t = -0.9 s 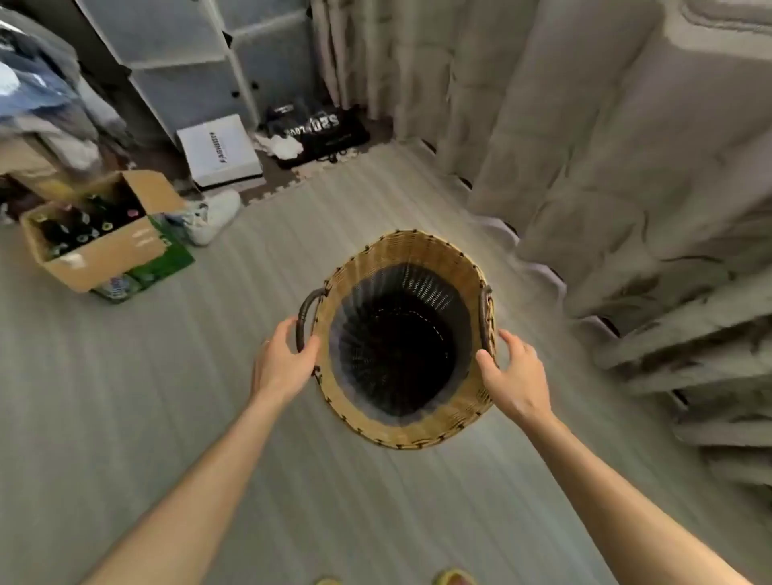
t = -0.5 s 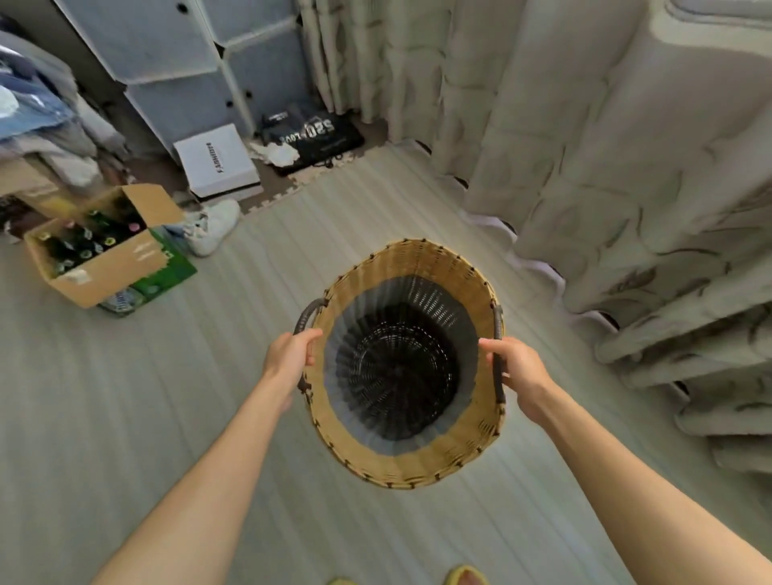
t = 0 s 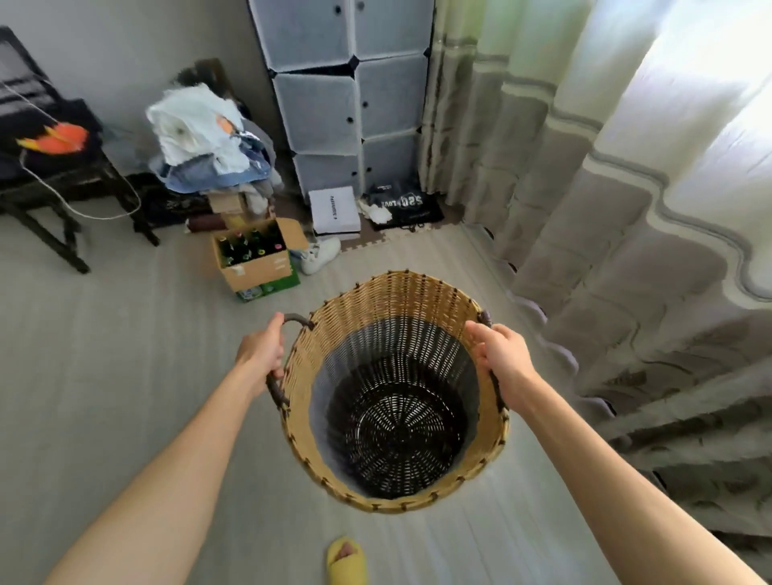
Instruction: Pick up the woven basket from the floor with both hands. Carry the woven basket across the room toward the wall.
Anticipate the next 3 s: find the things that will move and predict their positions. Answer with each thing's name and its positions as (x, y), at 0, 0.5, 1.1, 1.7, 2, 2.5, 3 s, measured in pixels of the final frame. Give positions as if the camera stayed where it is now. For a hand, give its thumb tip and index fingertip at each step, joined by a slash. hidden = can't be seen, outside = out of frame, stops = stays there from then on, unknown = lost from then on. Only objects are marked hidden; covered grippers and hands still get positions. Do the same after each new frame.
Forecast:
woven basket: (396, 391) outside hidden hidden hidden hidden hidden
left hand: (282, 314)/(286, 341) outside unknown
right hand: (466, 322)/(469, 334) (34, 335)/(75, 339) unknown

